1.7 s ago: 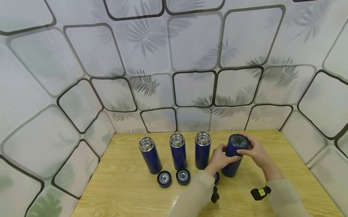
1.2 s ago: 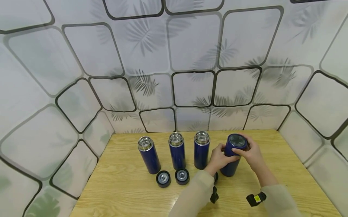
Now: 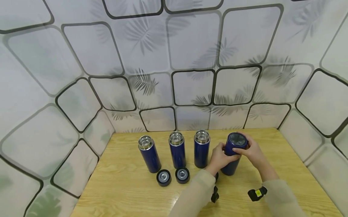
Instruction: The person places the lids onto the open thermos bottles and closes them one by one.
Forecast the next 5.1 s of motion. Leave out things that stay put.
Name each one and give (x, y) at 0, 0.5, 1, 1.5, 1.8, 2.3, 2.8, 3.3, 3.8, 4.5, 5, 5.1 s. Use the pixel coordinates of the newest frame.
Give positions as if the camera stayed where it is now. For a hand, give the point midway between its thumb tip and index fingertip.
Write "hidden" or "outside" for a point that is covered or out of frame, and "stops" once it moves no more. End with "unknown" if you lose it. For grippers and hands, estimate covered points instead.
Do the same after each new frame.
right hand: (235, 139) (234, 139) (236, 139) (235, 140) (235, 140) (236, 140) (237, 141) (237, 146) (237, 147) (238, 144) stops

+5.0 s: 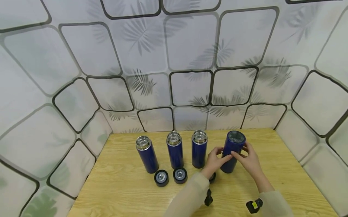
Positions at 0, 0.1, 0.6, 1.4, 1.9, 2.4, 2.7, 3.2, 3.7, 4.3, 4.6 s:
left hand: (227, 151) (226, 152) (216, 162) (188, 175) (182, 181) (180, 185) (178, 185) (178, 186) (178, 186) (186, 179) (193, 169)
right hand: (236, 145) (237, 146) (238, 157) (222, 174) (214, 176) (213, 174) (211, 175) (209, 173) (207, 174) (211, 172) (212, 172)

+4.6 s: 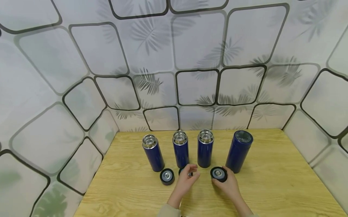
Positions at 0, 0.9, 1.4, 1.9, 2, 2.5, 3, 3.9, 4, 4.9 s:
blue thermos lid: (219, 174) (226, 174) (227, 172) (228, 155) (228, 152) (216, 140) (210, 137) stops
blue thermos bottle: (205, 149) (205, 149) (207, 153) (207, 154) (207, 154) (207, 155) stops
left hand: (199, 168) (205, 142) (207, 145) (207, 147) stops
right hand: (218, 172) (226, 173) (226, 169) (226, 154) (224, 150) (214, 139) (207, 136) (204, 136) (204, 137) (211, 136)

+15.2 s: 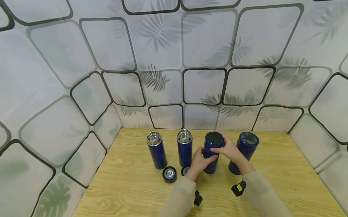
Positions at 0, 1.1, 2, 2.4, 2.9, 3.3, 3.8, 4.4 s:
right hand: (212, 138) (212, 138) (211, 137) (212, 137) (211, 137) (211, 136) (216, 145) (223, 157)

